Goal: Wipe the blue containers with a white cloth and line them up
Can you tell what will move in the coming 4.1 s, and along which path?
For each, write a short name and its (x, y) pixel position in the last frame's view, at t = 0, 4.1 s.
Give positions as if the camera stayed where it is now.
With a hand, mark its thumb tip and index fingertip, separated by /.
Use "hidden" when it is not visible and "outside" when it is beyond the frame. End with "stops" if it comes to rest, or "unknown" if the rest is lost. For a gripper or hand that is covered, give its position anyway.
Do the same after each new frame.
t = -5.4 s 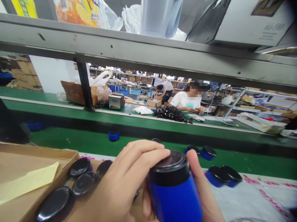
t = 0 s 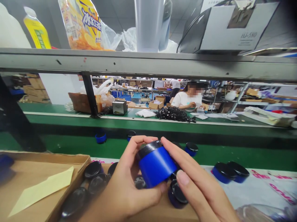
blue container with black lid: (155, 163) outside
left hand: (165, 184)/(152, 142) outside
right hand: (175, 177)/(164, 141) outside

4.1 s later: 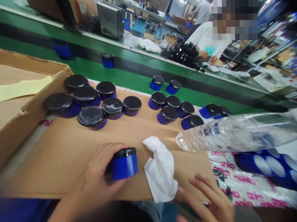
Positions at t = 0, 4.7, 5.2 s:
blue container with black lid: (124, 163) (132, 180) (131, 181)
left hand: (123, 167)/(127, 148) (133, 182)/(137, 165) (131, 181)/(137, 164)

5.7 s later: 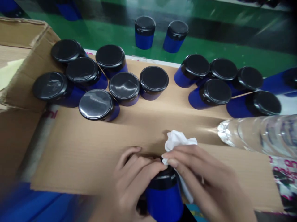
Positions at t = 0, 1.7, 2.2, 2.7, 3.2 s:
blue container with black lid: (163, 194) outside outside hidden hidden
white cloth: (179, 151) (225, 164) stops
left hand: (164, 187)/(169, 164) outside/(189, 191) unknown
right hand: (181, 161)/(169, 161) outside/(180, 174) unknown

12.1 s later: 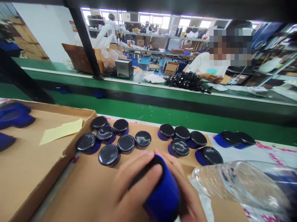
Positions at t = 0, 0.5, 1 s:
blue container with black lid: (158, 188) (175, 199) (175, 189)
right hand: (163, 184)/(156, 151) (171, 178)/(166, 161) (174, 199)/(182, 156)

